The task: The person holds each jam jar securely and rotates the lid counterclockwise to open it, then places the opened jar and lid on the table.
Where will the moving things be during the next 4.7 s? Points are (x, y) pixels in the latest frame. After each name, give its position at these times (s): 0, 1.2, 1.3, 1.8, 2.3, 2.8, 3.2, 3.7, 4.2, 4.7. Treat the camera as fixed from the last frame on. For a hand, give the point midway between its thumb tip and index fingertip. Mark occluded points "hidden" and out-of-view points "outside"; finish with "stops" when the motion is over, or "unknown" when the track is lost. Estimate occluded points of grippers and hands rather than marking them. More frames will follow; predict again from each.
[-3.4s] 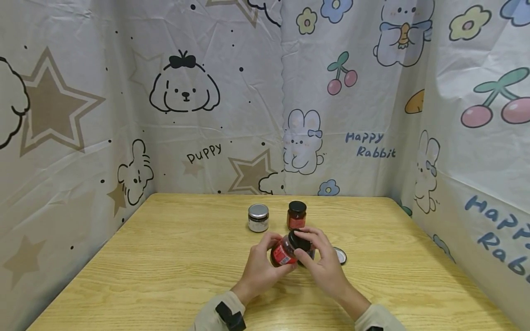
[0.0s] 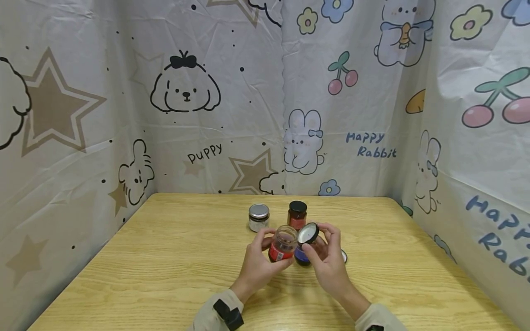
glass jam jar with red barcode label: (282, 245) (272, 239) (269, 237) (254, 233) (249, 237) stops
black jar lid with white underside: (308, 234) (296, 245) (294, 246) (281, 248) (273, 246) (271, 250) stops
left hand: (285, 242) (275, 236) (273, 235) (259, 230) (253, 234) stops
right hand: (311, 232) (292, 238) (290, 239) (277, 242) (267, 241) (264, 242) stops

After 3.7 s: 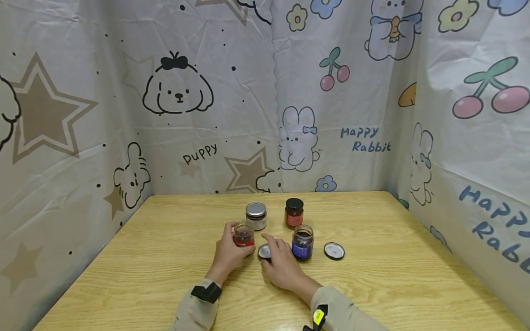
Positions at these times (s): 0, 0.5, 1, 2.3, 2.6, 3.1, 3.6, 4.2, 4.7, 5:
left hand: (247, 231) (246, 232) (247, 232) (247, 232) (247, 232) (247, 231) (246, 224) (242, 203) (266, 176) (285, 174)
right hand: (262, 244) (262, 245) (262, 244) (261, 245) (261, 245) (261, 245) (259, 244) (268, 218) (311, 177) (329, 175)

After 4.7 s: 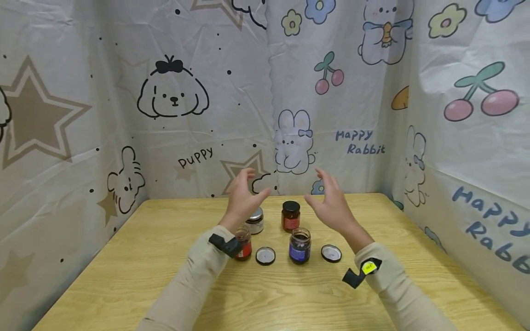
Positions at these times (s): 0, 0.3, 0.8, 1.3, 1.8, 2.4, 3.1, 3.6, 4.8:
glass jam jar with pinkish-red label: (291, 219) (291, 219) (291, 219) (291, 219) (291, 218) (293, 216) (293, 200) (288, 186) (289, 199)
black jar lid with white underside: (291, 206) (291, 206) (291, 206) (291, 206) (291, 206) (294, 206) (292, 188) (287, 174) (290, 182)
left hand: (263, 179) (281, 177) (292, 195) (291, 209) (289, 212) (291, 213) (294, 199) (290, 183) (290, 196)
right hand: (307, 179) (325, 178) (337, 190) (331, 201) (326, 203) (326, 200) (317, 184) (312, 173) (285, 174)

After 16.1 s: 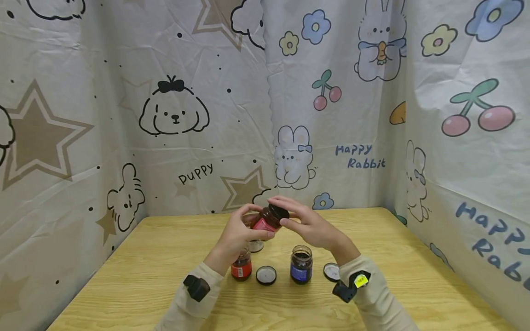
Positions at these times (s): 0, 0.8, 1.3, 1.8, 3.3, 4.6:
black jar lid with white underside: (278, 211) (279, 205) (279, 200) (280, 199) (282, 197) (284, 197)
right hand: (276, 210) (278, 206) (279, 198) (280, 197) (283, 193) (288, 195)

